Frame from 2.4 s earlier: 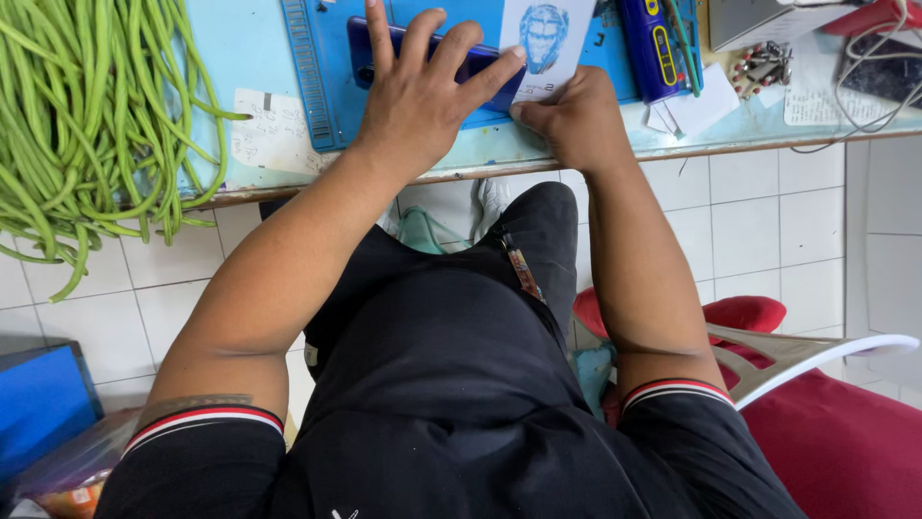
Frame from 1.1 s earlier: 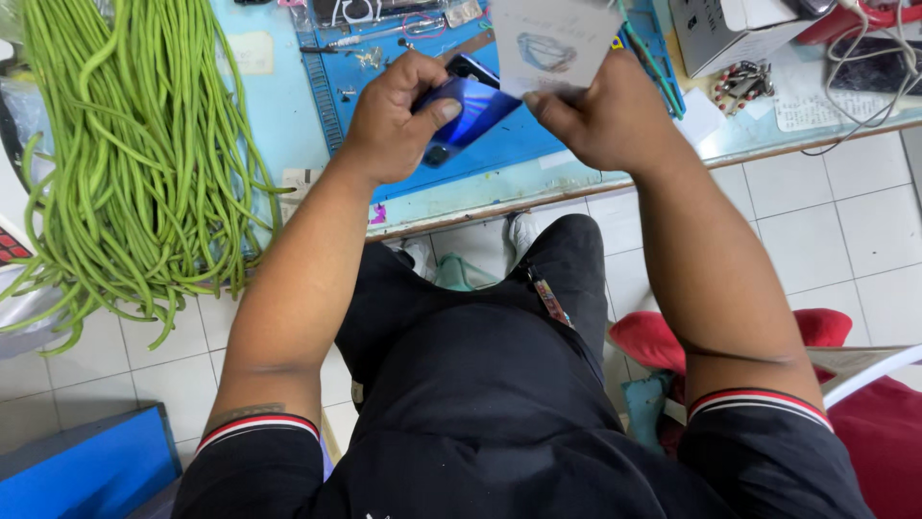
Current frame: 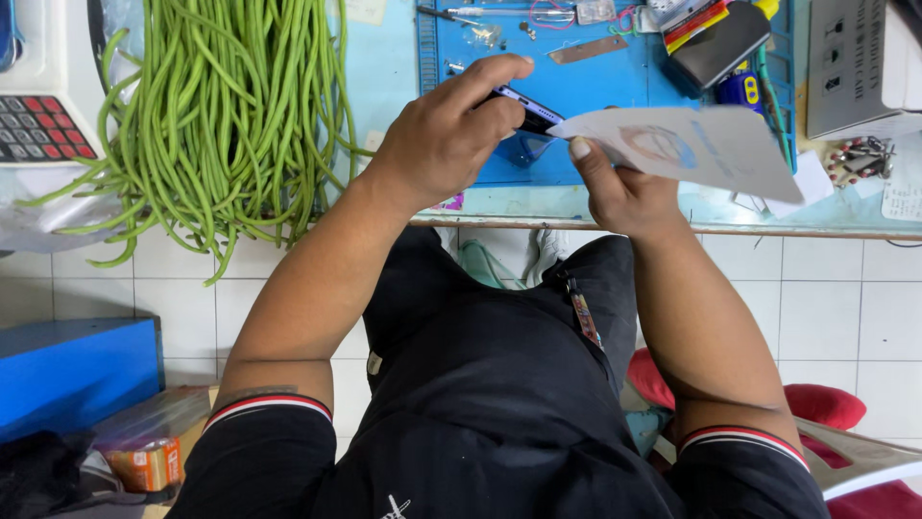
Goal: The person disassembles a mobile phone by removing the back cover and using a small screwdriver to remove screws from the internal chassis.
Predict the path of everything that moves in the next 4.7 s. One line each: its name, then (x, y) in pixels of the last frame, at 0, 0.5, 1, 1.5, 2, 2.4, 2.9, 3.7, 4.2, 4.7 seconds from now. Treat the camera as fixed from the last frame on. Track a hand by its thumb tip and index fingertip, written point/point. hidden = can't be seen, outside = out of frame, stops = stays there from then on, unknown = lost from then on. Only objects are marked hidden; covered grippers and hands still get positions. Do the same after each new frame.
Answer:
smartphone body: (527, 107) (517, 133) (516, 130) (521, 128) (523, 129) (528, 123) (530, 116) (509, 134) (532, 124) (491, 119)
blue phone back cover: (527, 141) (523, 150) (499, 161) (495, 166) (494, 169) (494, 162) (494, 158) (484, 169) (553, 141) (517, 63)
white printed plastic card: (674, 148) (661, 196) (666, 203) (636, 199) (571, 203) (549, 195) (546, 182) (628, 187) (650, 61) (623, 94)
left hand: (506, 120)/(507, 115) (518, 155)/(479, 151) (502, 170)/(495, 144) (494, 190)/(497, 146) (489, 196)/(502, 145) (491, 191)/(506, 139) (493, 183)/(507, 127) (504, 200)/(510, 92) (550, 136)/(537, 82) (514, 51)/(539, 43)
right hand: (579, 141)/(574, 141) (571, 160)/(568, 158) (577, 166)/(575, 161) (572, 174)/(568, 173) (541, 209)/(550, 170) (543, 195)/(541, 172) (552, 187)/(548, 172) (577, 184)/(578, 169) (620, 146)/(617, 130) (626, 170)/(633, 151)

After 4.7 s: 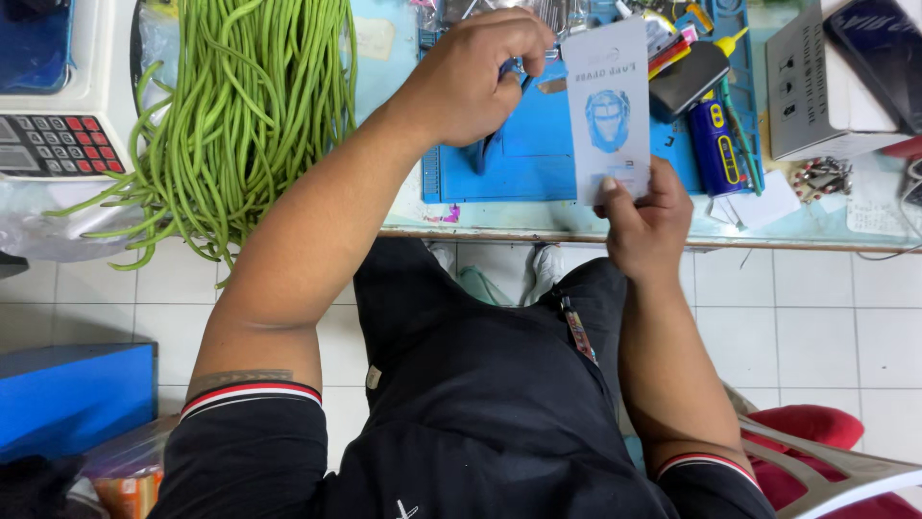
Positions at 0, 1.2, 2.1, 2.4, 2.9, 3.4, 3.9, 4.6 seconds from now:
smartphone body: (490, 133) (499, 151) hidden hidden hidden hidden hidden (489, 172)
blue phone back cover: (513, 84) (514, 99) (521, 90) (523, 94) (529, 88) (534, 87) (534, 89) (493, 130)
white printed plastic card: (608, 112) (523, 218) (536, 195) (582, 184) (538, 196) (531, 205) (528, 214) (506, 223)
left hand: (510, 74)/(532, 67) (518, 105)/(497, 121) (538, 143)/(514, 141) (504, 139)/(524, 126) (509, 137)/(530, 122) (508, 134)/(538, 120) (510, 135)/(538, 114) (482, 186)/(501, 157)
right hand: (613, 180)/(619, 163) (552, 269)/(554, 234) (557, 212)/(566, 211) (561, 181)/(569, 163) (525, 198)/(540, 160) (522, 201)/(535, 174) (529, 204)/(538, 176) (521, 200)/(521, 171)

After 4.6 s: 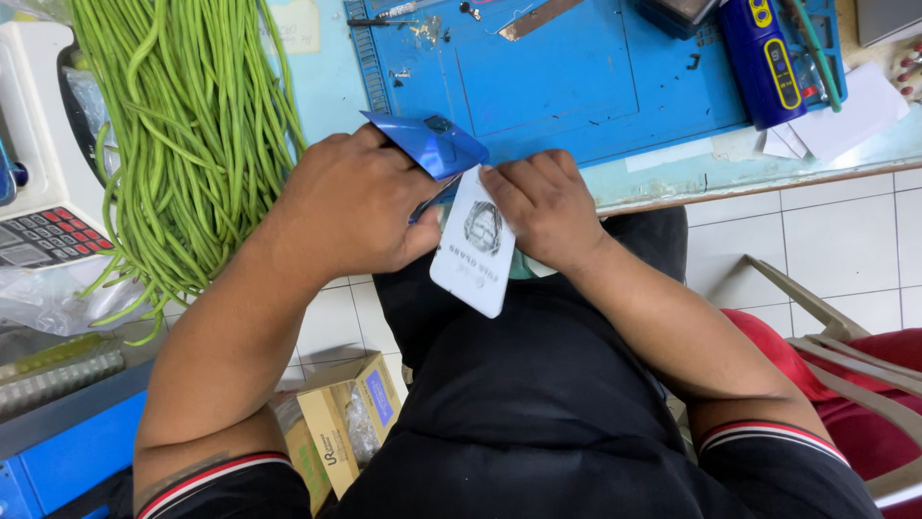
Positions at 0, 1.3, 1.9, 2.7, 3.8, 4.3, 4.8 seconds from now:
smartphone body: (436, 195) (454, 179) (533, 267) (515, 233) (492, 172) (498, 170) (509, 142)
blue phone back cover: (428, 143) (440, 132) (533, 211) (511, 192) (498, 119) (514, 113) (520, 75)
white printed plastic card: (478, 238) (628, 49) (597, 109) stops
black bottle with yellow nozzle: (677, 13) (677, 13) (677, 13) (677, 13) (677, 13) outside (641, 1)
left hand: (431, 214)/(447, 172) (440, 209)/(466, 152) (512, 297)/(525, 245) (497, 239)/(505, 189) (510, 155)/(522, 115) (517, 128)/(528, 107) (516, 89)/(526, 89)
right hand: (496, 201)/(485, 170) (583, 137)/(604, 121) (587, 244)/(560, 138) (565, 143)/(499, 158) outside outside outside

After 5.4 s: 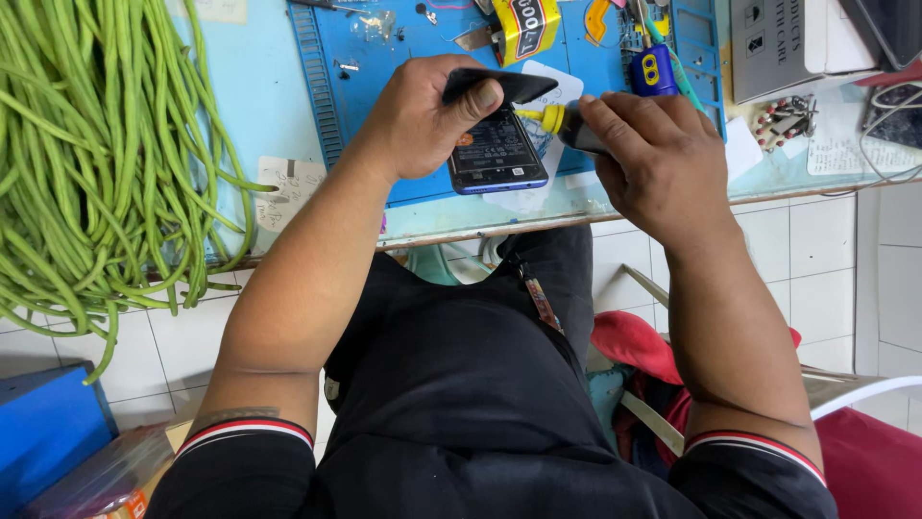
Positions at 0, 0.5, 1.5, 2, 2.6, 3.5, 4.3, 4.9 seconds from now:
smartphone body: (493, 147) (495, 145) (495, 147) (467, 160) (486, 196) (506, 187) (585, 169) (602, 132)
blue phone back cover: (500, 87) (500, 84) (496, 77) (444, 98) (494, 141) (487, 124) (600, 127) (602, 117)
black bottle with yellow nozzle: (588, 127) (581, 117) (571, 96) (557, 114) (776, 68) outside stops
left hand: (500, 97)/(497, 96) (496, 93)/(498, 88) (487, 93)/(500, 82) (435, 108)/(466, 88) (488, 180)/(514, 115) (412, 152)/(506, 105) (584, 203)/(560, 49) (590, 136)/(593, 76)
right hand: (602, 155)/(589, 107) (598, 138)/(572, 95) (591, 112)/(557, 80) (558, 121)/(540, 82) (747, 80)/(830, 61) (581, 154)/(565, 114) (575, 155)/(586, 79) (542, 176)/(590, 97)

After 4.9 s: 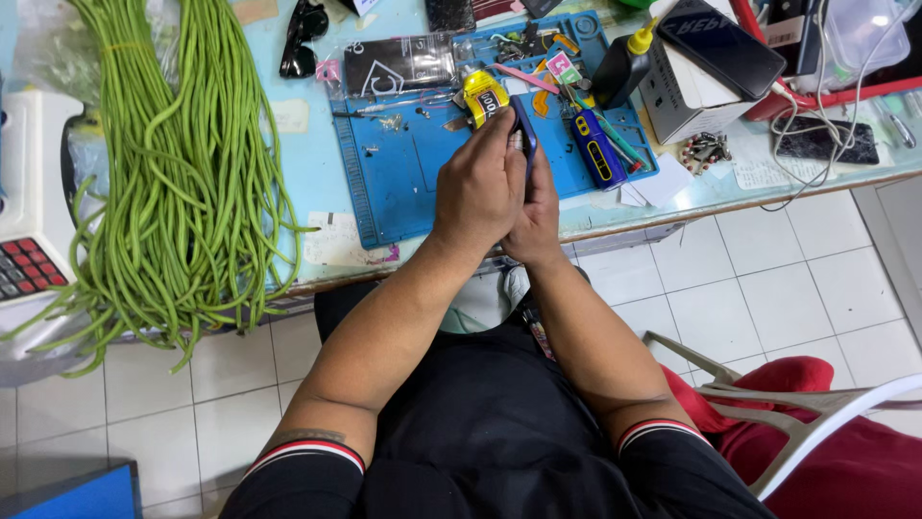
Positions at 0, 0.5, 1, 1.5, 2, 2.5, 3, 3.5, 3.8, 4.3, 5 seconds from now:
smartphone body: (526, 147) (542, 139) (559, 134) (561, 172) (605, 166) (601, 166) (639, 223) (661, 245) (645, 242) (664, 255) (673, 249)
blue phone back cover: (519, 133) (541, 133) (547, 128) (413, 174) (368, 176) (349, 150) (496, 118) (414, 161) (435, 159) (405, 143) (405, 143)
white printed plastic card: (507, 180) (507, 180) (507, 180) (507, 180) (507, 180) (507, 180) (507, 180) (507, 180) (507, 180) (515, 161) (541, 10)
left hand: (514, 145)/(507, 110) (525, 147)/(524, 115) (525, 141)/(528, 115) (431, 113)/(445, 105) (403, 147)/(408, 119) (347, 126)/(322, 80) (472, 114)/(459, 81) (430, 154)/(435, 110) (448, 161)/(465, 130) (531, 238)/(526, 178) (519, 13)/(515, 9)
right hand: (494, 185)/(518, 131) (499, 186)/(526, 136) (533, 166)/(543, 129) (603, 176)/(551, 134) (664, 171)/(602, 133) (663, 169)/(600, 127) (705, 229)/(638, 176) (733, 253)/(661, 209) (715, 253)/(642, 205) (734, 263)/(657, 212) (757, 253)/(668, 203)

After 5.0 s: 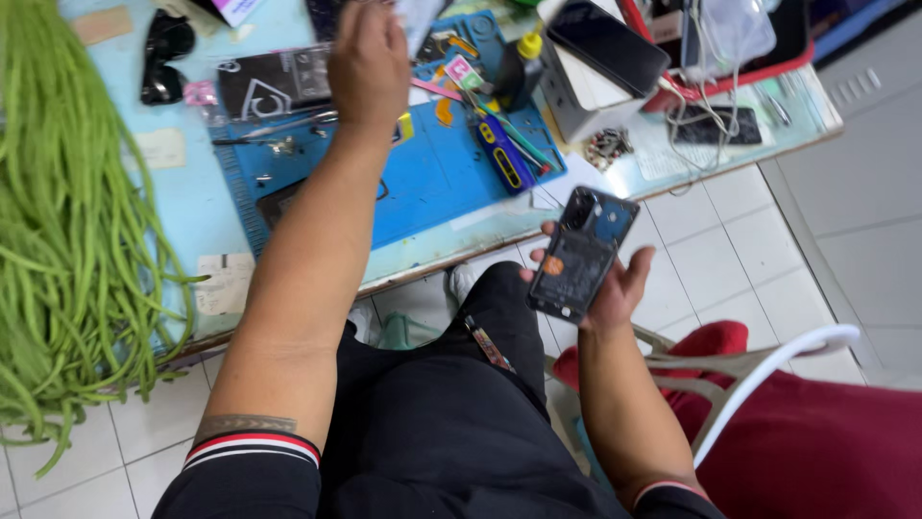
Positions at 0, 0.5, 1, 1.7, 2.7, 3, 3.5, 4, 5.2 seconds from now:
smartphone body: (582, 254) (584, 228) (499, 194) (434, 180) (246, 190) (282, 203) (320, 161) (319, 145) (360, 153)
white printed plastic card: (415, 20) (393, 50) (370, 60) stops
left hand: (394, 23)/(389, 20) (359, 18)/(346, 13) (403, 187)/(400, 176) (418, 219)/(387, 153) (271, 241)/(182, 161) (296, 256)/(229, 173) (344, 184)/(316, 140) (310, 157)/(290, 126) (346, 199)/(340, 123)
right hand: (657, 252)/(573, 208) (653, 219)/(576, 176) (561, 168)/(485, 145) (493, 158)/(433, 144) (402, 197)/(392, 183) (358, 227)/(353, 202) (394, 246)/(389, 202) (373, 214)/(363, 162) (419, 218)/(389, 181)

